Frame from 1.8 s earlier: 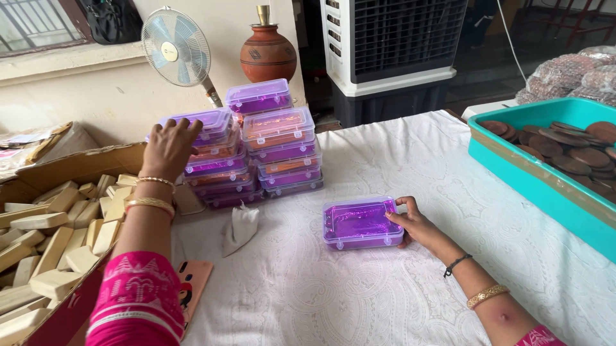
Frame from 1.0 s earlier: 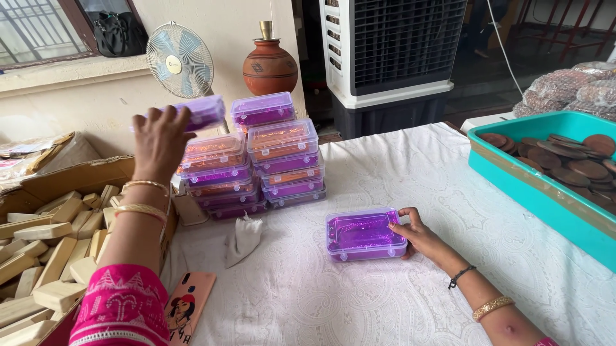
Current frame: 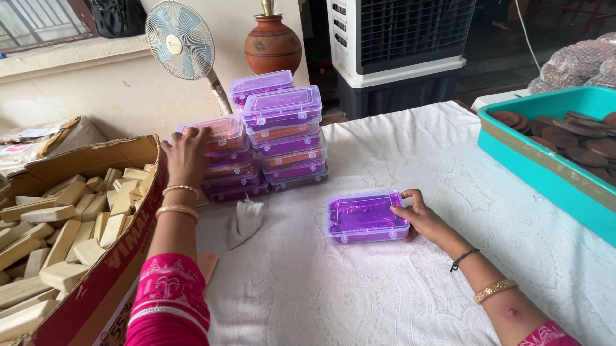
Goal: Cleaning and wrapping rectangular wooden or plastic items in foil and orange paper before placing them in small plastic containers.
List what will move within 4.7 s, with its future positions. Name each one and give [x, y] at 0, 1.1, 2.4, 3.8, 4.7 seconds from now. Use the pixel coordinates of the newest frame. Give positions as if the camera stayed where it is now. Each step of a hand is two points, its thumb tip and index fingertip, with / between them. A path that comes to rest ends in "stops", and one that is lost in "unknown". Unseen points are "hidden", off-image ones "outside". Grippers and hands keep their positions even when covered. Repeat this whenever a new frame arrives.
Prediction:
plastic container with purple foil contents: [282, 107] [282, 107] [282, 107] [282, 107] [199, 122]
stacked pair of containers, orange over purple: [216, 142] [210, 144] [193, 131] [212, 153] [212, 153]
left hand: [214, 160]/[208, 131] [201, 178]/[195, 139] [188, 157]/[182, 126] [266, 148]/[252, 109] [200, 144]/[184, 119]

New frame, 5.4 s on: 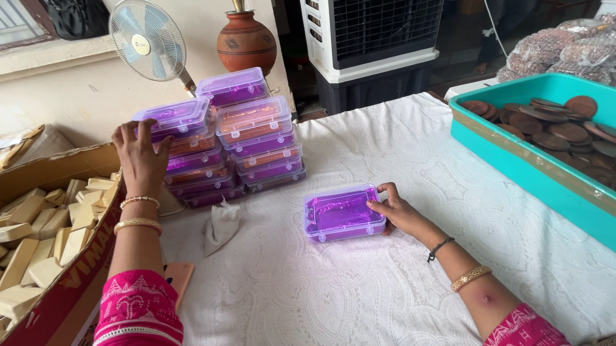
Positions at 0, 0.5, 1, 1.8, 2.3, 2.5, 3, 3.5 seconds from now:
plastic container with purple foil contents: [345, 213] [345, 213] [339, 201] [245, 102] stops
left hand: [172, 144]/[155, 123] [294, 198]/[280, 179] [320, 227]/[338, 204] [242, 124]/[243, 98] [241, 117]/[241, 91] [252, 129]/[247, 101] [329, 205]/[324, 182] [273, 205]/[262, 193]
right hand: [369, 202]/[379, 190] [370, 202]/[378, 189] [382, 184]/[378, 186] [378, 186]/[373, 189] [376, 189]/[370, 191] [374, 190]/[369, 191] [371, 197]/[369, 195] [367, 204]/[367, 198]

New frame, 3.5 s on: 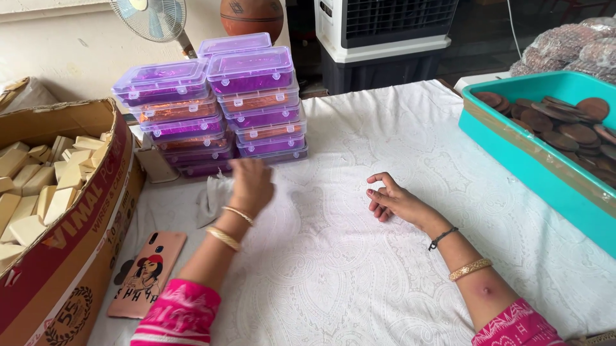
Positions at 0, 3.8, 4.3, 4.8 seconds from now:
small white wiping cloth: [214, 197] [370, 185] [373, 195] [372, 198]
left hand: [272, 183]/[261, 170] outside outside [78, 155]/[66, 144]
right hand: [369, 191]/[368, 185] [372, 194]/[370, 178] [378, 203]/[375, 188] [376, 209]/[376, 198]

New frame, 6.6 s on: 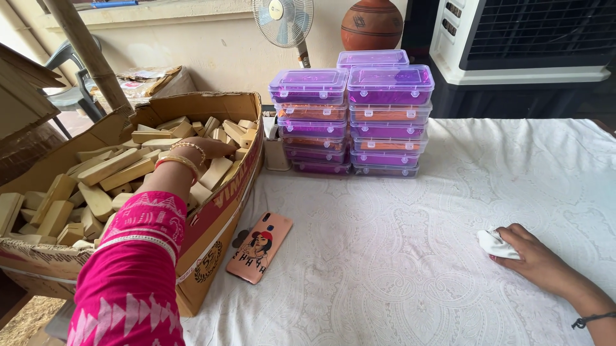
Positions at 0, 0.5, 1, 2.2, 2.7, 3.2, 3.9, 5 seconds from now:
small white wiping cloth: [497, 243] [491, 242] [488, 237] [481, 230] [473, 216] [476, 205] [479, 254] [460, 210]
pale rectangular wooden block: hidden hidden [208, 158] [276, 170] [464, 230] [458, 228] [471, 244] [450, 225]
left hand: [233, 150]/[217, 160] [233, 157]/[208, 157] [222, 158]/[209, 157] [277, 182]/[276, 159] [466, 229]/[462, 215] [436, 215]/[447, 216] [452, 224]/[457, 221] [437, 218]/[451, 212]
right hand: [492, 257]/[495, 245] [489, 258]/[491, 236] [483, 250]/[483, 235] [476, 241]/[480, 227] [466, 228]/[469, 208] [471, 221]/[471, 207] [475, 224]/[473, 242] [459, 235]/[459, 206]

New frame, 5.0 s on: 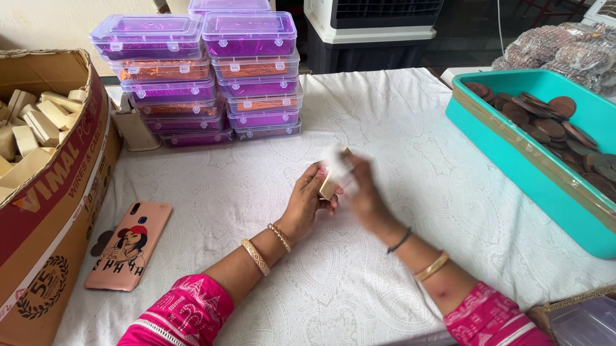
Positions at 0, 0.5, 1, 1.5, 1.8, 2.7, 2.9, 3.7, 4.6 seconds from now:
small white wiping cloth: [337, 163] [335, 170] [359, 189] [366, 161] [360, 179] [381, 161] [380, 167] [379, 175] [371, 181]
pale rectangular wooden block: [331, 181] [339, 199] [351, 177] [333, 173] [338, 173] [323, 168] [324, 170] [327, 163] [320, 164]
left hand: [321, 176]/[333, 167] [336, 182]/[348, 185] [351, 190]/[346, 170] [325, 173]/[332, 171] [323, 176]/[327, 168] [304, 167]/[305, 158] [296, 170]/[303, 159] [314, 164]/[308, 151] outside
right hand: [338, 188]/[337, 160] [339, 187]/[335, 161] [376, 156]/[353, 161] [353, 165]/[357, 153] [351, 171]/[360, 156] [390, 148]/[388, 135] [379, 165]/[383, 141] [371, 182]/[374, 169] [365, 190]/[368, 177]

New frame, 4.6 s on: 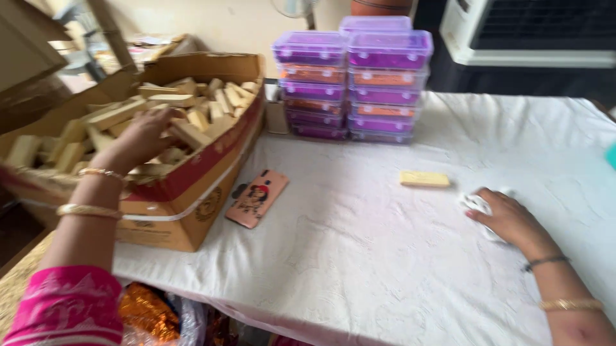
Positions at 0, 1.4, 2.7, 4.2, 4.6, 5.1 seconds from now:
small white wiping cloth: [476, 206] [440, 227] [471, 211] [448, 204] stops
pale rectangular wooden block: [424, 179] [424, 179] [424, 179] [416, 167] stops
pale rectangular wooden block: [189, 134] [444, 207] [426, 197] [415, 175] stops
left hand: [178, 141]/[179, 116] [428, 195]/[436, 179] [409, 178]/[409, 181] [395, 179]/[398, 161] stops
right hand: [467, 214]/[474, 201] [449, 186]/[444, 205] [466, 187]/[486, 206] [425, 184]/[429, 168] [426, 184]/[431, 170] [432, 186]/[439, 164]

